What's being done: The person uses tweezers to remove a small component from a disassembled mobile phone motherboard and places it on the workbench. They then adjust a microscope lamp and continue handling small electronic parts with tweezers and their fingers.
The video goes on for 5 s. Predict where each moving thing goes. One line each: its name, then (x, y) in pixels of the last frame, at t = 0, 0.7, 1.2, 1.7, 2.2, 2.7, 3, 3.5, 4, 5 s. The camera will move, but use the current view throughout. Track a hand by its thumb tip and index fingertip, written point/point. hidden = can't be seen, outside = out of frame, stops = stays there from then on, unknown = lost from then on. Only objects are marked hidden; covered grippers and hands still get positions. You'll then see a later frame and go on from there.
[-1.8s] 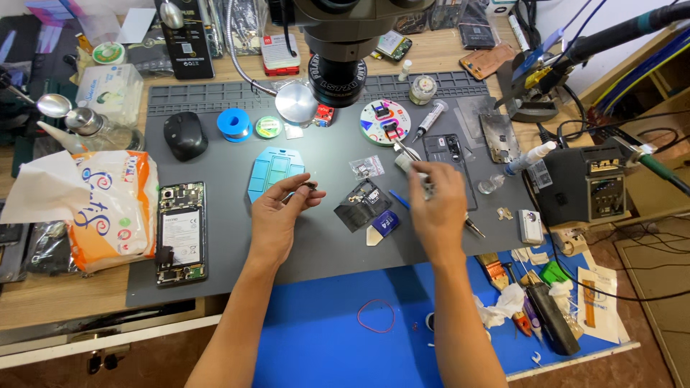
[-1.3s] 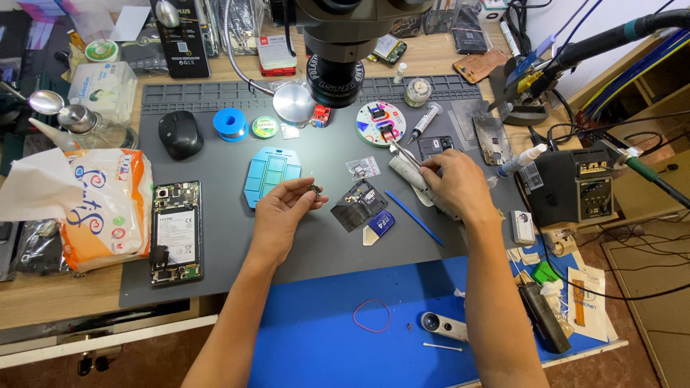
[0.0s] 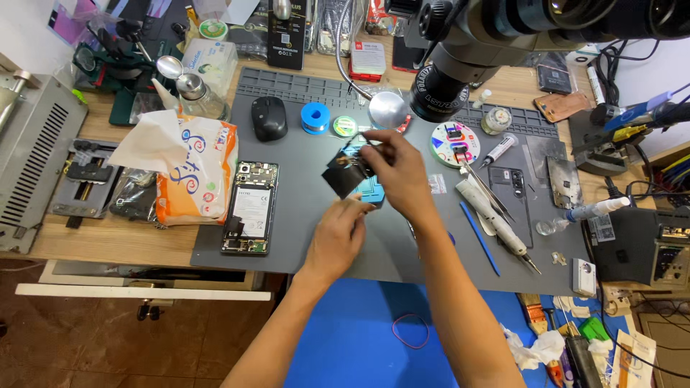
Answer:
black motherboard cover: (349, 166) (307, 184) stops
small black and silver phone part: hidden (423, 227) (420, 228) (320, 175) (302, 175) (302, 175) (302, 175) hidden hidden hidden
small clear plastic parts bag: (436, 183) (436, 183) (436, 183) (436, 183) (431, 184) (416, 178) (315, 171) (320, 177) (320, 177) (326, 184)
metal tweezers: (487, 192) (487, 192) (487, 192) (487, 192) (487, 192) (487, 192) (487, 192) (496, 193) (495, 174) (417, 201)
left hand: (362, 216)/(373, 209) (362, 209)/(377, 202) (356, 213)/(369, 205) (377, 231)/(382, 230) (370, 222)/(383, 214) (372, 226)/(383, 219) (379, 233)/(384, 228) (383, 214)/(390, 202) (382, 217)/(387, 199) (326, 186)/(326, 171)
right hand: (363, 147)/(363, 133) (457, 245)/(462, 227) (410, 237)/(418, 225) (333, 173)/(329, 170) (438, 186)/(437, 171) (414, 177)/(416, 176) (321, 169)/(323, 160) (503, 215)/(502, 210) (502, 191)/(506, 186) (436, 204)/(437, 198)

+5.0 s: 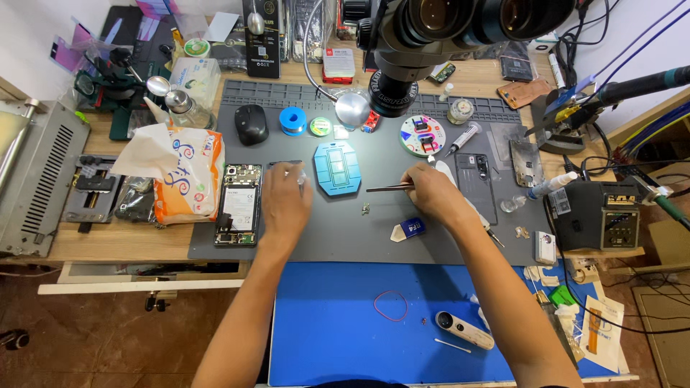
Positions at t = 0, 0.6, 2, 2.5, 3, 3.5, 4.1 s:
small clear plastic parts bag: (301, 178) (314, 182) (334, 198) (337, 201) (340, 203) (333, 204) (303, 193)
metal tweezers: (390, 189) (380, 192) (357, 192) (361, 191) (362, 192) (354, 198) hidden
left hand: (304, 180)/(302, 167) (314, 171)/(317, 167) (329, 194)/(331, 191) (336, 199)/(336, 196) (334, 203)/(335, 199) (327, 198)/(325, 192) (300, 177)/(302, 176)
right hand: (408, 191)/(408, 185) (384, 198)/(380, 189) (346, 197)/(343, 189) (339, 188)/(341, 188) (338, 186)/(345, 196) (333, 197)/(332, 192) (346, 186)/(352, 174)

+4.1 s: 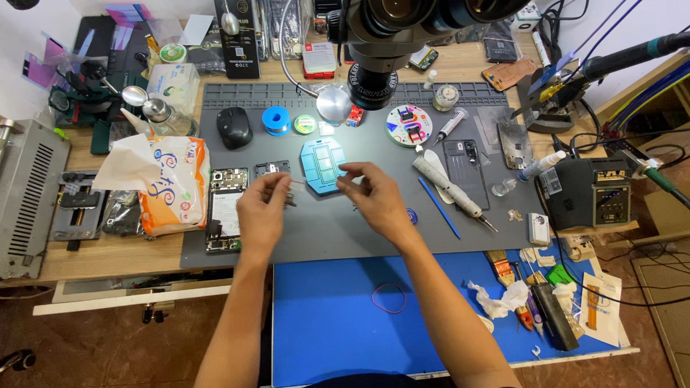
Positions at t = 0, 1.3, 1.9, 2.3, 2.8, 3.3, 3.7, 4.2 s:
small clear plastic parts bag: (291, 194) (270, 186) stops
metal tweezers: hidden (425, 222) (407, 197) stops
blue pry tool with white tip: (411, 217) (411, 223) (420, 222) stops
left hand: (286, 179)/(288, 178) (345, 193)/(348, 186) (348, 196)/(346, 191) (349, 198)/(348, 184) stops
right hand: (333, 184)/(338, 172) (402, 230)/(408, 218) (385, 191)/(383, 180) (377, 194)/(376, 183) (376, 193)/(373, 188) stops

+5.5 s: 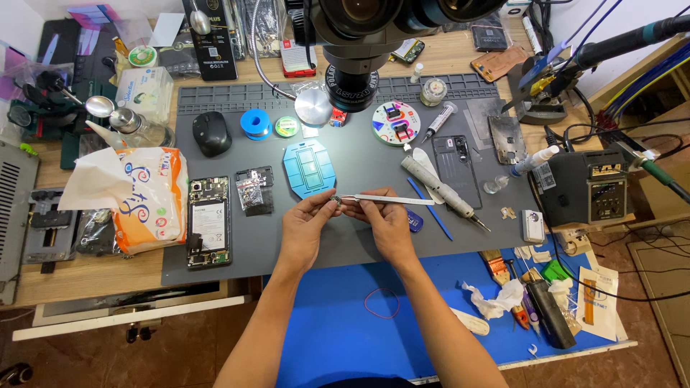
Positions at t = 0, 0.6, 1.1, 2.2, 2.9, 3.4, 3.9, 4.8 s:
small metallic phone component: (336, 199) (337, 199) (336, 200) (247, 231) (253, 232) (257, 218) (262, 206) (304, 197)
metal tweezers: (388, 199) (388, 198) (387, 198) (305, 191) (287, 186) (288, 188) (291, 190) (390, 199)
left hand: (333, 204)/(332, 190) (331, 204)/(330, 190) (332, 204)/(331, 188) (249, 237)/(230, 227) (255, 239)/(240, 224) (266, 227)/(268, 224) (262, 225)/(265, 220) (296, 200)/(295, 194)
right hand: (362, 199)/(359, 194) (361, 198)/(358, 192) (360, 198)/(358, 193) (281, 195)/(278, 189) (264, 199)/(263, 194) (267, 200)/(265, 195) (274, 201)/(272, 194) (371, 199)/(369, 193)

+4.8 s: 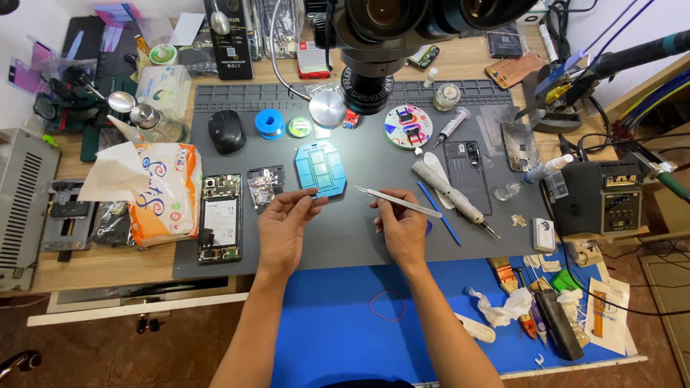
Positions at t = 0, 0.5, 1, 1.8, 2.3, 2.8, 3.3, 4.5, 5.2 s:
small metallic phone component: (315, 197) (323, 197) (329, 199) (316, 196) stops
metal tweezers: (400, 202) (397, 204) (386, 203) (364, 206) stops
left hand: (307, 200)/(307, 193) (326, 209)/(305, 178) (330, 208)/(325, 195) (322, 204)/(311, 187) (319, 204)/(309, 186) (319, 204)/(309, 187) (319, 203)/(311, 188) (304, 198)/(308, 192) (302, 198)/(308, 192)
right hand: (381, 201)/(380, 195) (377, 202)/(377, 196) (362, 200)/(360, 189) (336, 200)/(341, 197) stops

